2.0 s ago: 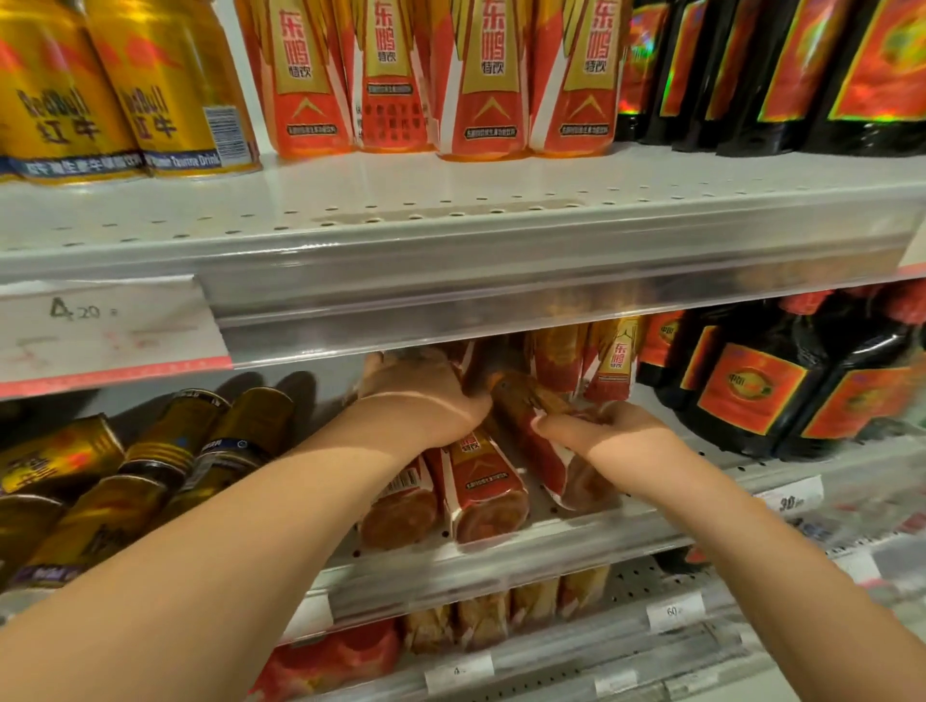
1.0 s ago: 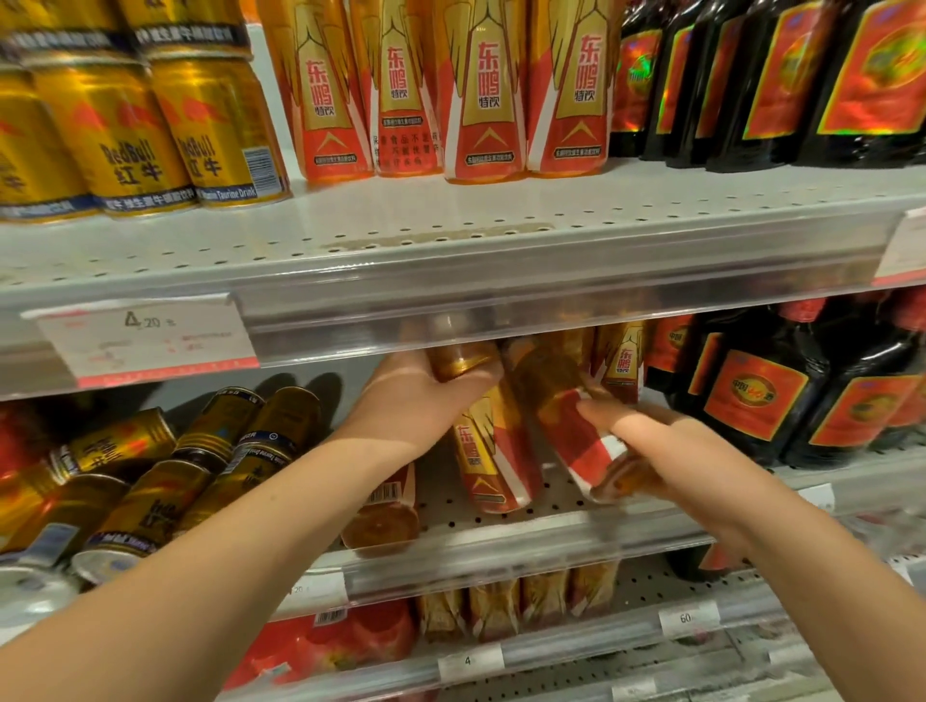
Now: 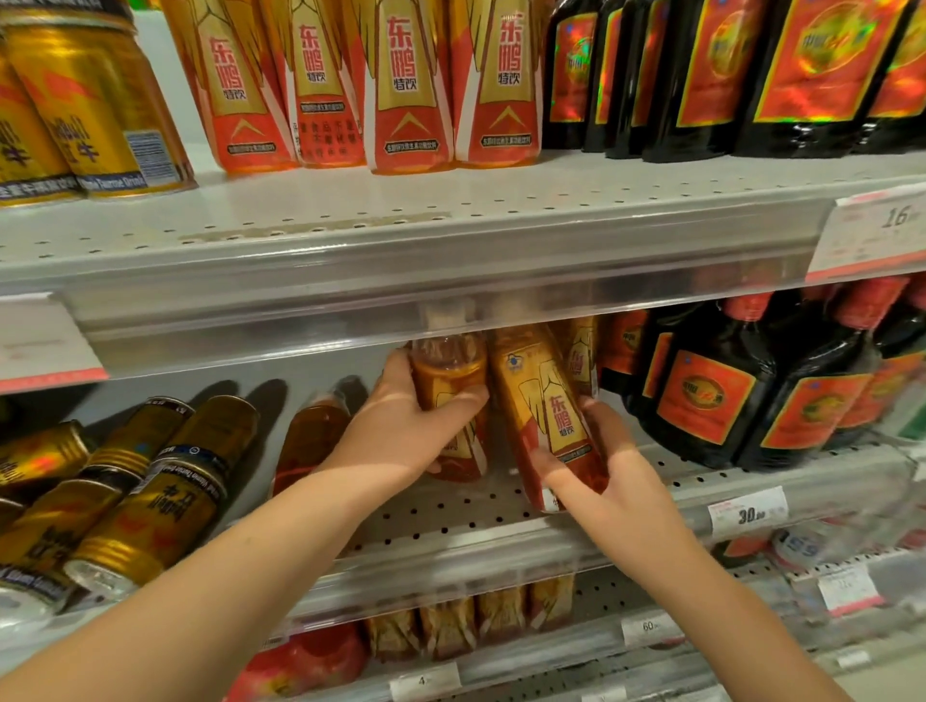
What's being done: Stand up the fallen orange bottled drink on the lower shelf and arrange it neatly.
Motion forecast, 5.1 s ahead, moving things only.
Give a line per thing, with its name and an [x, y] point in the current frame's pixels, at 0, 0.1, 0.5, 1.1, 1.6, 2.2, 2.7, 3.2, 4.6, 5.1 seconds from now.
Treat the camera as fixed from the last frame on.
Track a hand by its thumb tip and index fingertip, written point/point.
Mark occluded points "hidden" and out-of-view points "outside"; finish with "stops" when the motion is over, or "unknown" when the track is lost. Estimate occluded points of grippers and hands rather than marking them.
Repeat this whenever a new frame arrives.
orange drink bottle: [544, 412] [549, 412] [568, 406] [578, 396] [599, 377] stops
orange drink bottle: [451, 398] [454, 396] [465, 395] [501, 388] [524, 379] stops
orange drink bottle: [310, 446] [310, 446] [310, 446] [310, 446] [310, 446] [285, 501] [290, 484] [306, 448] [314, 414] [369, 407]
orange drink bottle: [410, 364] [410, 364] [410, 364] [410, 364] [410, 364] [407, 369] [413, 374] [373, 409] [406, 394] [441, 399]
left hand: [486, 379]/[440, 353] [487, 381]/[443, 350] [495, 384]/[455, 357] [512, 410]/[482, 350] [534, 406]/[501, 352] [350, 406]/[319, 372] [341, 403]/[315, 424] [314, 375]/[288, 390] [346, 406]/[321, 357] [385, 418]/[361, 374]
right hand: [532, 451]/[560, 398] [537, 451]/[562, 398] [568, 443]/[591, 386] [551, 446]/[593, 385] [584, 429]/[643, 379] [382, 362]/[416, 338] [380, 360]/[425, 347] [346, 406]/[383, 368] [386, 452]/[447, 395] [431, 482]/[432, 470]

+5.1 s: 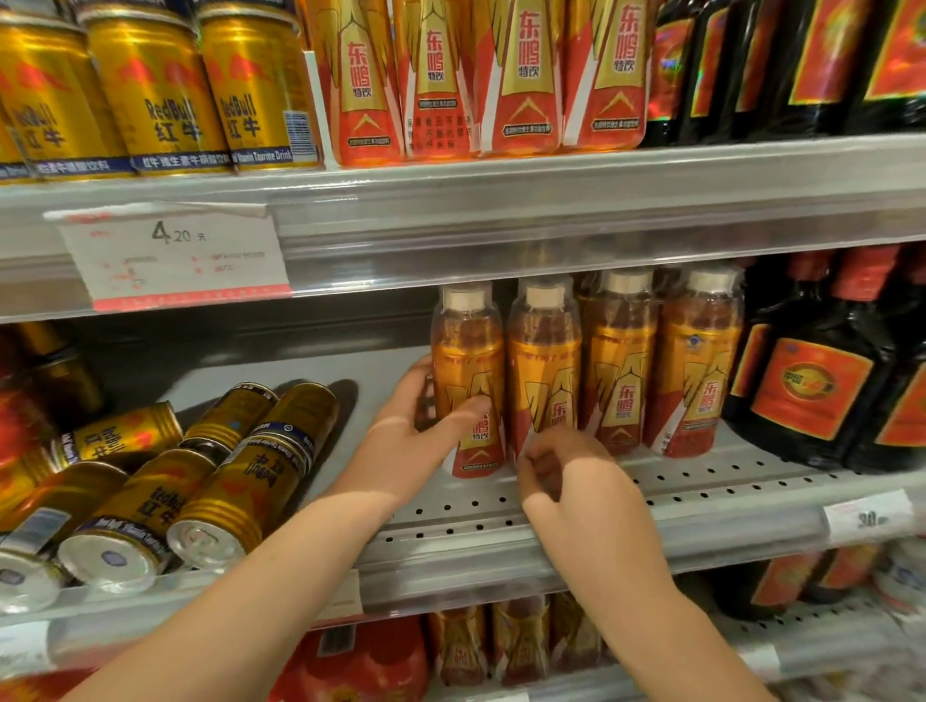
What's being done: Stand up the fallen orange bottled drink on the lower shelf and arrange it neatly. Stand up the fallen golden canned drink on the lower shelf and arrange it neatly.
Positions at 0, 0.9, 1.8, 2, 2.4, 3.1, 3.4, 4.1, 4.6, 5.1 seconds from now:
orange drink bottle: [469, 382] [480, 402] stops
orange drink bottle: [544, 373] [553, 395] stops
gold Red Bull can: [239, 499] [239, 499] [251, 502] [253, 501] [232, 501] [254, 498] [261, 497] [234, 493] [214, 483] [252, 470]
gold Red Bull can: [55, 524] [55, 524] [42, 525] [53, 523] [47, 522] [90, 520] [104, 518] [126, 435] [159, 433] [192, 421]
left hand: [485, 393]/[460, 351] [173, 475]/[169, 456] [12, 514]/outside [45, 514]/outside [18, 516]/[16, 527] [80, 460]/[83, 452] [105, 485]/[79, 491] [105, 405]/[102, 404] [156, 441]/[133, 392] [201, 426]/[179, 376]
right hand: [525, 466]/[528, 452] [334, 478]/[326, 456] [173, 455]/[323, 473] [168, 470]/[312, 481] [197, 488]/[269, 481] [181, 480]/[300, 484] [199, 481]/[307, 480] [213, 524]/[265, 457] [217, 519]/[251, 435] [222, 490]/[314, 373]

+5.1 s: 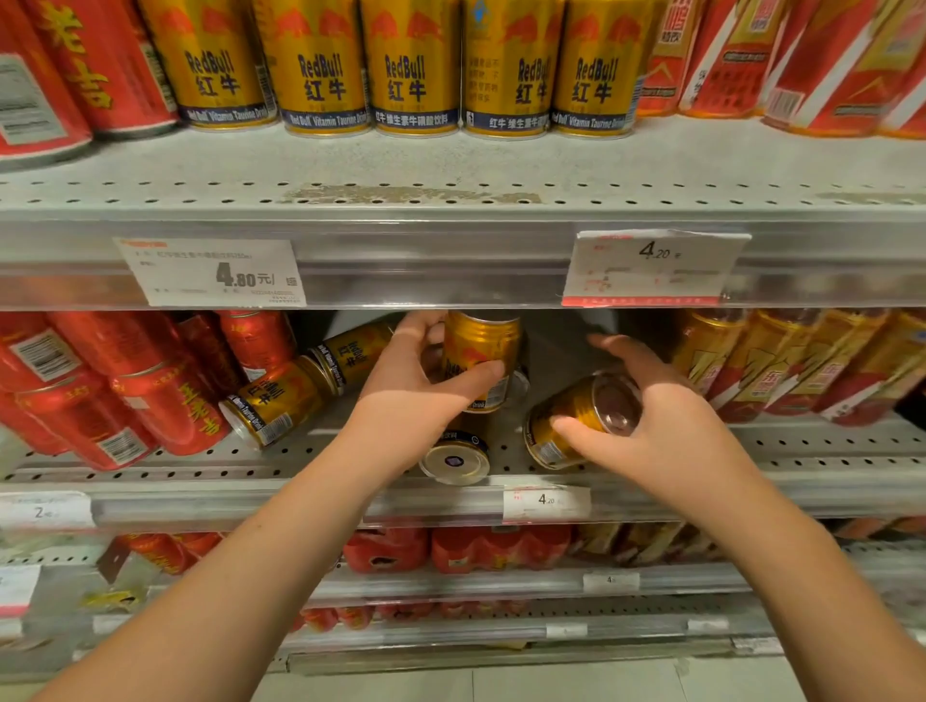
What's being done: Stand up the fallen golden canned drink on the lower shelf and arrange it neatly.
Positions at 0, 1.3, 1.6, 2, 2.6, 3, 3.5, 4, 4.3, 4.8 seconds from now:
gold Red Bull can: [579, 420] [583, 407] [602, 393] stops
gold Red Bull can: [479, 362] [596, 349] [621, 341] stops
gold Red Bull can: [459, 446] [459, 446] [459, 446] [447, 426] [423, 403] [412, 368] [482, 357] [506, 354] [542, 341] [549, 342]
gold Red Bull can: [500, 348] [500, 348] [500, 348] [498, 356] [504, 374] [509, 416] [486, 429] [508, 417] [535, 398] [536, 390]
left hand: [505, 372]/[469, 322] [600, 364]/[573, 315] [456, 367]/[439, 340] [460, 381]/[442, 408] [450, 394]/[422, 392] [428, 388]/[407, 353] [492, 382]/[464, 323] [522, 369]/[491, 314] [558, 340]/[524, 306] [454, 352]/[440, 323]
right hand: [554, 432]/[589, 333] [558, 409]/[582, 381] [593, 432]/[632, 416] [492, 344]/[525, 317] [476, 400]/[528, 342] [485, 457]/[524, 375] [467, 450]/[491, 385] [476, 425]/[528, 377] [518, 432]/[569, 369] [473, 435]/[469, 392]

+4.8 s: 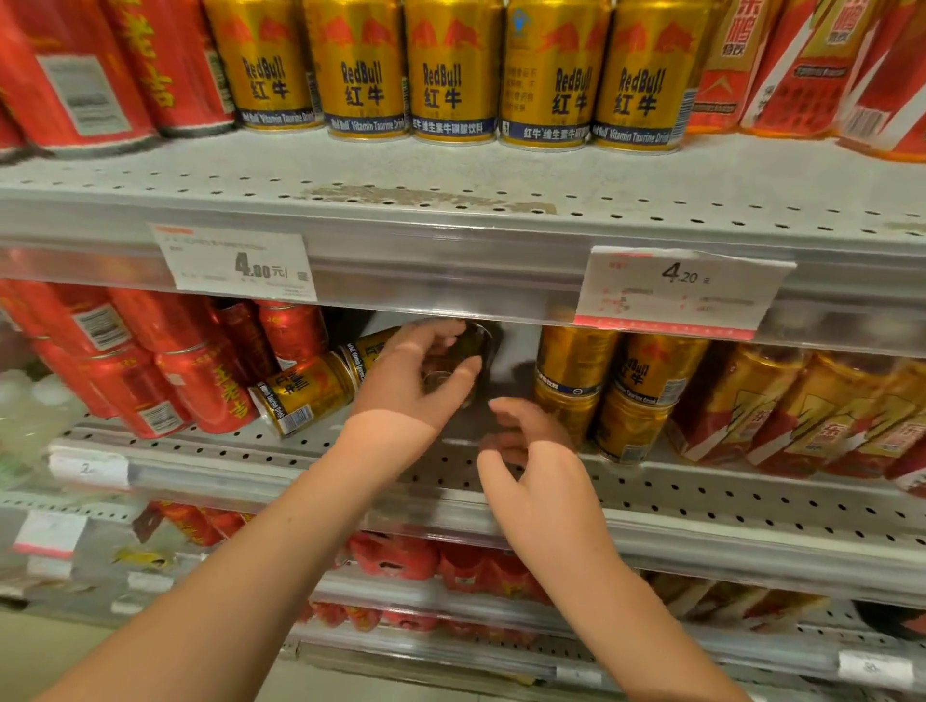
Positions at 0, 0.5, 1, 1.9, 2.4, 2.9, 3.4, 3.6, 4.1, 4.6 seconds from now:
gold Red Bull can: [466, 352] [457, 376] [448, 398] [443, 398] [424, 390] [410, 396] [414, 394] [413, 403] [411, 404] [438, 409]
gold Red Bull can: [369, 355] [393, 348] [392, 351] [378, 352] [346, 341] [362, 334] [396, 341] [427, 347] [428, 346] [436, 354]
gold Red Bull can: [302, 392] [302, 392] [302, 392] [302, 392] [302, 392] [302, 392] [336, 392] [349, 392] [351, 393] [360, 393]
left hand: [474, 363]/[464, 332] [392, 381]/[385, 322] [392, 382]/[389, 322] [386, 385]/[387, 318] [376, 348]/[366, 302] [393, 334]/[381, 286] [414, 359]/[417, 306] [337, 401]/[326, 331] [327, 418]/[324, 357] [378, 419]/[343, 380]
right hand: [484, 450]/[485, 406] [429, 336]/[463, 336] [425, 401]/[491, 372] [423, 404]/[478, 335] [396, 403]/[462, 342] [379, 407]/[432, 373] [386, 405]/[440, 376] [389, 403]/[450, 369] [392, 404]/[447, 375] [424, 429]/[453, 380]

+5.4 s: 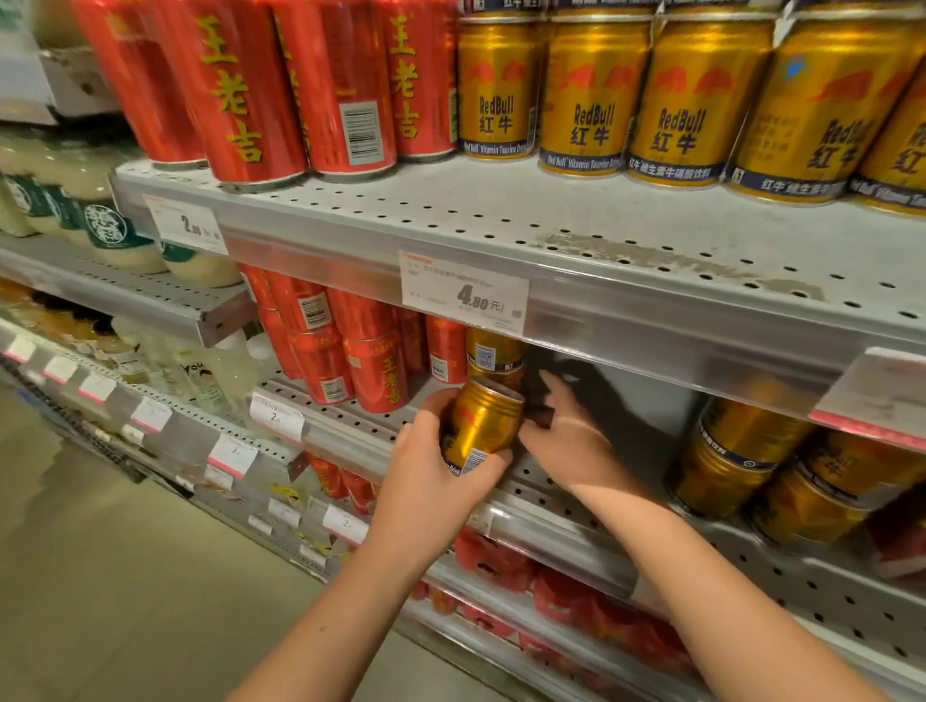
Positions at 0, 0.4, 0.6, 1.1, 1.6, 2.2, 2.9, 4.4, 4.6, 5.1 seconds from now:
gold Red Bull can: [750, 431] [750, 431] [750, 431] [750, 431] [750, 431] [750, 431] [750, 431] [747, 435] [684, 419] [562, 392]
gold Red Bull can: [712, 481] [712, 481] [712, 481] [712, 481] [712, 481] [712, 481] [712, 481] [711, 492] [657, 477] [558, 458]
gold Red Bull can: [499, 384] [491, 391] [491, 391] [489, 391] [481, 424] [468, 405] [486, 384] stops
gold Red Bull can: [495, 350] [493, 351] [493, 351] [497, 347] [472, 357] [464, 350] [493, 336] stops
gold Red Bull can: [482, 426] [576, 426] [591, 416] [595, 388] [624, 394] stops
left hand: [511, 454]/[474, 396] [586, 461]/[552, 390] [509, 422]/[505, 389] [507, 404]/[483, 356] [490, 389]/[459, 322] [461, 395]/[446, 348] [436, 409]/[445, 402] [761, 467]/[730, 399] [696, 457]/[668, 391] [558, 438]/[549, 379]
right hand: [516, 418]/[534, 368] [560, 427]/[598, 385] [569, 419]/[609, 381] [552, 398]/[580, 372] [463, 435]/[485, 403] [448, 409]/[481, 382] [473, 394]/[513, 365] [692, 537]/[738, 485] [652, 512]/[685, 479] [523, 457]/[568, 433]

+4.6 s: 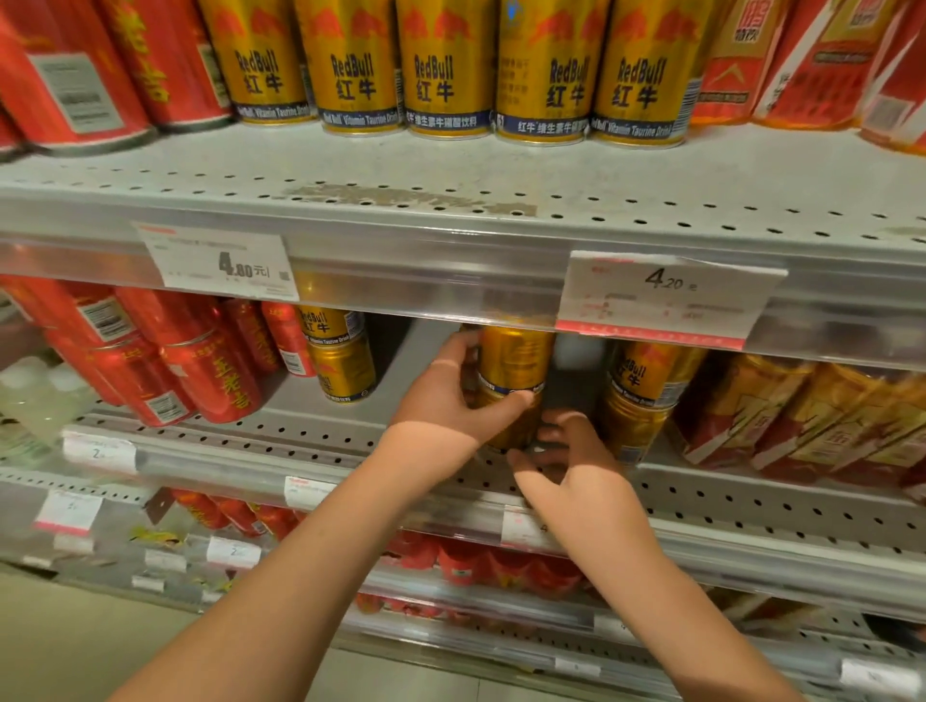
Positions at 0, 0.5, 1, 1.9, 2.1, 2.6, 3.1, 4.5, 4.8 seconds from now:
gold Red Bull can: [628, 428] [628, 428] [628, 428] [628, 428] [628, 428] [628, 428] [628, 428] [514, 405] [466, 396]
gold Red Bull can: [651, 375] [651, 375] [651, 375] [651, 375] [651, 375] [651, 375] [651, 375] [516, 353] [471, 345]
gold Red Bull can: [514, 362] [390, 357] [375, 348] [401, 328] [402, 326] [395, 325] stops
gold Red Bull can: [509, 423] [427, 426] [407, 415] [402, 383] [404, 378] [394, 379] stops
left hand: [533, 396]/[503, 340] [399, 405]/[390, 349] [372, 370]/[374, 330] [299, 428]/[313, 425] [302, 418]/[310, 380] [326, 404]/[314, 352] [492, 407]/[503, 363] [487, 386]/[484, 337] [421, 418]/[427, 393]
right hand: [509, 456]/[535, 419] [379, 432]/[432, 401] [381, 424]/[421, 375] [391, 393]/[422, 363] [393, 387]/[425, 358] [393, 394]/[431, 352] [625, 461]/[645, 436] [493, 420]/[524, 368] [449, 413]/[482, 367]

